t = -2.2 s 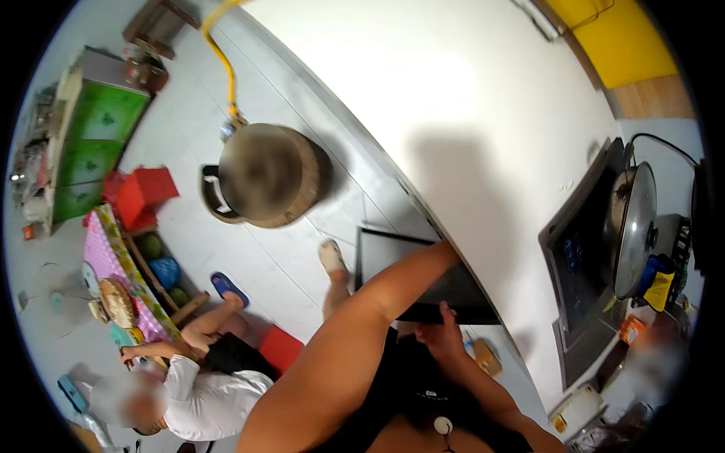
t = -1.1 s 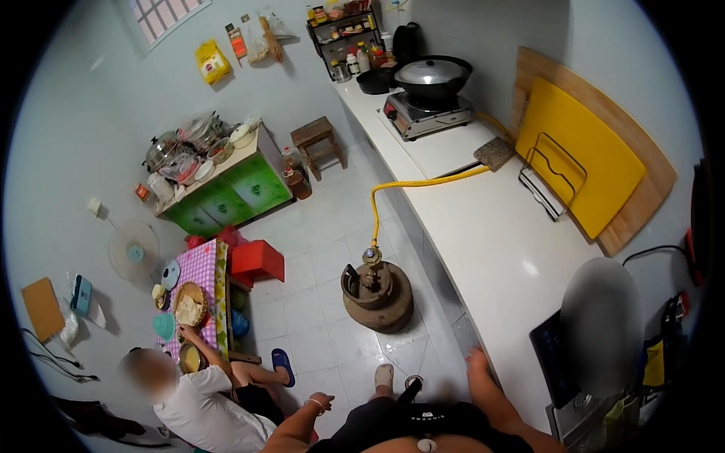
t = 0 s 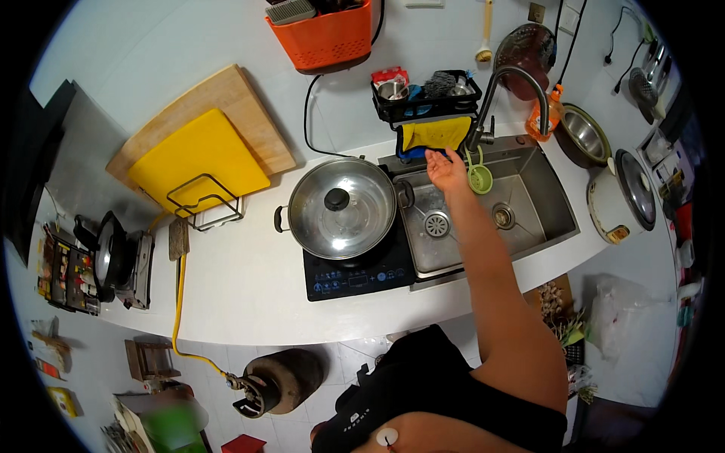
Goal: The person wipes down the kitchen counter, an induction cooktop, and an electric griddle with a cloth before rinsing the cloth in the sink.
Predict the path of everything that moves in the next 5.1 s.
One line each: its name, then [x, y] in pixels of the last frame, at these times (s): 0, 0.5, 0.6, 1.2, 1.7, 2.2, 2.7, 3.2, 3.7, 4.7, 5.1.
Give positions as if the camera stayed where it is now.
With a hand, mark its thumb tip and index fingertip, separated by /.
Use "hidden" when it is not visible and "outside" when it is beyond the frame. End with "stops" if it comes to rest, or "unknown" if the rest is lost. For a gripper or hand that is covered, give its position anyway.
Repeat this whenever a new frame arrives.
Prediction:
yellow cloth with dark trim: [435, 135] [406, 100] [368, 94] [268, 312] [274, 301] [271, 228] [275, 225] [277, 221] [325, 181] [273, 236] [275, 272]
left hand: [327, 425]/[330, 425] [346, 449]/[350, 448] [360, 451]/[361, 451] outside outside [286, 424]/[284, 423] [293, 272]/[291, 268] [299, 287]/[299, 288] [297, 299]/[298, 299] [287, 287]/[288, 290] [256, 394]/[256, 394]
right hand: [446, 147]/[437, 150] [408, 80]/[412, 83] [378, 92]/[378, 78] [297, 310]/[297, 291] [264, 317]/[258, 294] [257, 238]/[260, 215] [268, 236]/[265, 212] [273, 240]/[275, 217] [302, 210]/[305, 197] [265, 253]/[264, 219] unknown

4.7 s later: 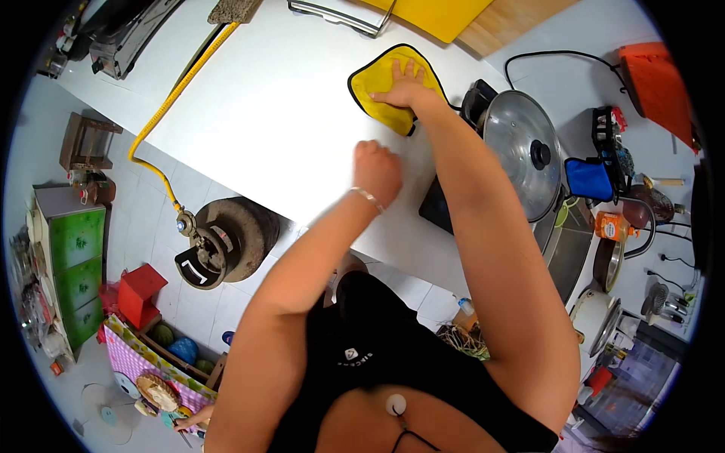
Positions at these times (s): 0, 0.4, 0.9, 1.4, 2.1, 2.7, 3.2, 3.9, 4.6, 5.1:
yellow cloth with dark trim: [394, 88] [374, 132] [344, 200] [510, 287] [540, 312] [560, 236] [515, 188] [532, 187] [540, 264] [555, 314]
left hand: [391, 168]/[388, 171] [239, 272]/[239, 273] [215, 331]/[218, 329] [239, 307]/[241, 309] [273, 333]/[273, 339] [279, 336]/[279, 341] [288, 379]/[287, 386] [287, 360]/[289, 361] [297, 318]/[297, 323] [317, 312]/[317, 315]

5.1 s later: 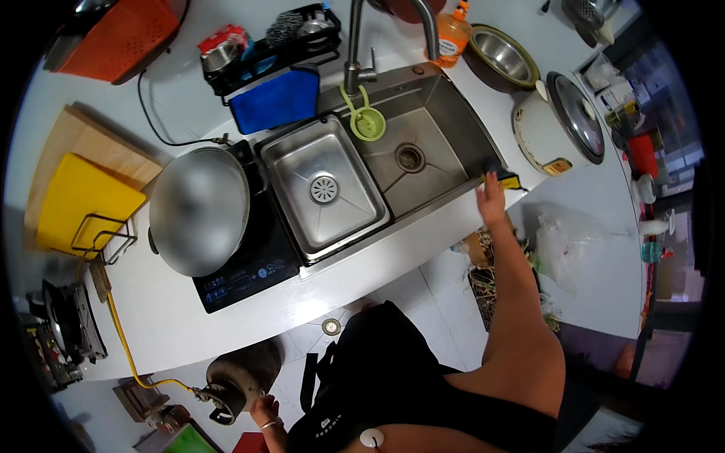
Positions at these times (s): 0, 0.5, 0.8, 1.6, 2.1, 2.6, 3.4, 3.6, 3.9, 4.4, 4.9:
yellow cloth with dark trim: [503, 179] [314, 283] [255, 317] [261, 241] [263, 212] [404, 81] [460, 89] [477, 118] [441, 158] [282, 268] [190, 305]
left hand: [263, 399]/[266, 400] [288, 419]/[291, 419] [298, 431]/[300, 430] [304, 422]/[306, 421] [332, 416]/[336, 416] [334, 403]/[325, 403] [312, 400]/[316, 401] [322, 399]/[324, 398] [335, 405]/[337, 401] [354, 445]/[354, 442] outside
right hand: [474, 193]/[483, 174] [323, 312]/[304, 303] [275, 337]/[258, 338] [280, 256]/[272, 243] [270, 204]/[260, 204] [402, 85]/[398, 78] [463, 91]/[461, 87] [474, 116]/[471, 116] [446, 150]/[439, 145] [294, 277]/[276, 268] [216, 309]/[190, 311]

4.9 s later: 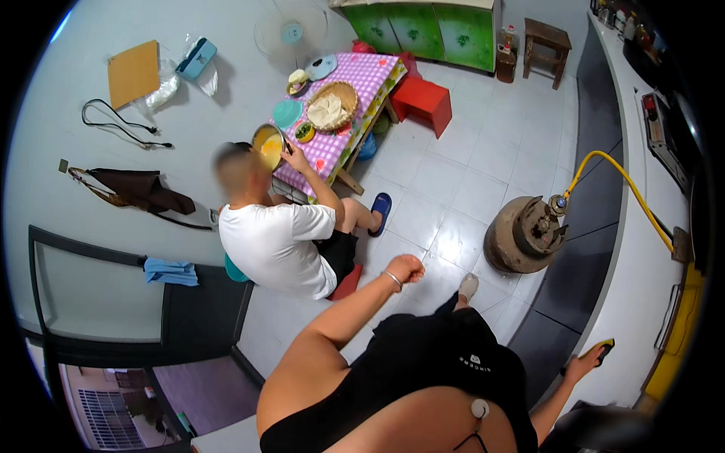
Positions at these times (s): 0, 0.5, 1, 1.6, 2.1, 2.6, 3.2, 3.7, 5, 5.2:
yellow cloth with dark trim: [603, 350] [616, 303] [619, 297] [634, 265] [639, 237] [644, 183] [644, 191] [670, 208] [636, 139] [635, 136]
left hand: [420, 264]/[420, 266] [359, 222]/[361, 220] [294, 189]/[294, 186] [289, 192]/[289, 190] [281, 177]/[282, 176] [348, 119]/[351, 120] [436, 58]/[437, 61] [499, 45]/[498, 50] [628, 66]/[635, 66] [647, 97]/[655, 95]
right hand: [580, 359]/[602, 343] [605, 311]/[617, 299] [625, 293]/[626, 294] [637, 262]/[638, 267] [644, 239]/[643, 242] [642, 182]/[641, 178] [646, 187]/[653, 195] [671, 207]/[673, 214] [626, 129]/[634, 138] [625, 125]/[633, 134]

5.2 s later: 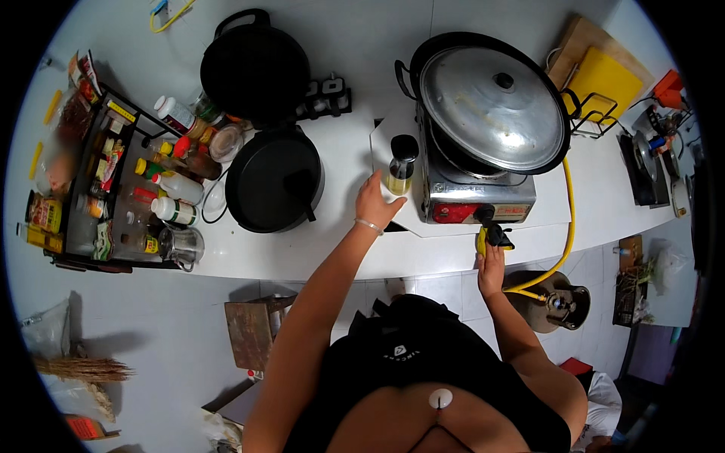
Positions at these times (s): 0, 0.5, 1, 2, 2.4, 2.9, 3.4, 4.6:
yellow cloth with dark trim: [492, 238] [450, 205] [341, 139] [314, 198] [274, 234] [321, 224] [341, 224] [405, 226]
oil spray bottle with black top: [400, 166] [401, 171] [322, 197] [275, 169] [196, 205] [194, 227] [193, 215] [178, 216]
left hand: [401, 199]/[378, 172] [406, 204]/[394, 185] [342, 218]/[324, 200] [297, 208]/[272, 182] [230, 215]/[213, 213] [218, 228]/[198, 232] [219, 218]/[202, 224] [188, 219]/[174, 206]
right hand: [480, 256]/[487, 241] [457, 224]/[457, 207] [322, 185]/[323, 160] [313, 185]/[302, 179] [281, 215]/[277, 215] [327, 209]/[324, 204] [349, 212]/[345, 205] [403, 235]/[409, 223]

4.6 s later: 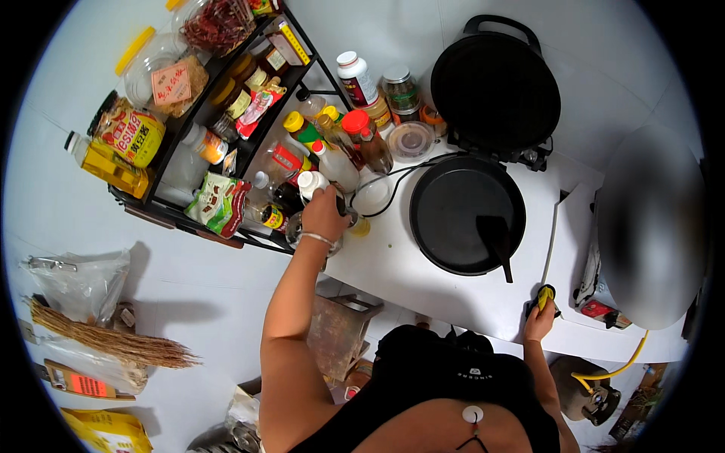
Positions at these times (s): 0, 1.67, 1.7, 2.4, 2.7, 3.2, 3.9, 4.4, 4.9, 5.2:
yellow cloth with dark trim: [544, 299] [544, 302] [544, 302] [545, 304] [544, 301] [542, 299] [545, 300] [474, 318] [374, 265] [383, 239]
oil spray bottle with black top: [352, 219] [333, 132] [333, 131] stops
left hand: [348, 217]/[333, 194] [316, 110]/[318, 95] [316, 109]/[318, 96] [317, 117]/[312, 99] [331, 100]/[330, 91] [448, 190]/[449, 182] [385, 246]/[384, 242] [374, 264]/[372, 262] [349, 302]/[346, 300] [346, 320]/[344, 318]
right hand: [539, 306]/[547, 297] [538, 311]/[547, 299] [538, 311]/[547, 299] [538, 313]/[548, 299] [537, 310]/[546, 299] [535, 307]/[544, 297] [538, 307]/[547, 295] [480, 322]/[480, 312] [361, 291]/[356, 268] [363, 259]/[369, 235]

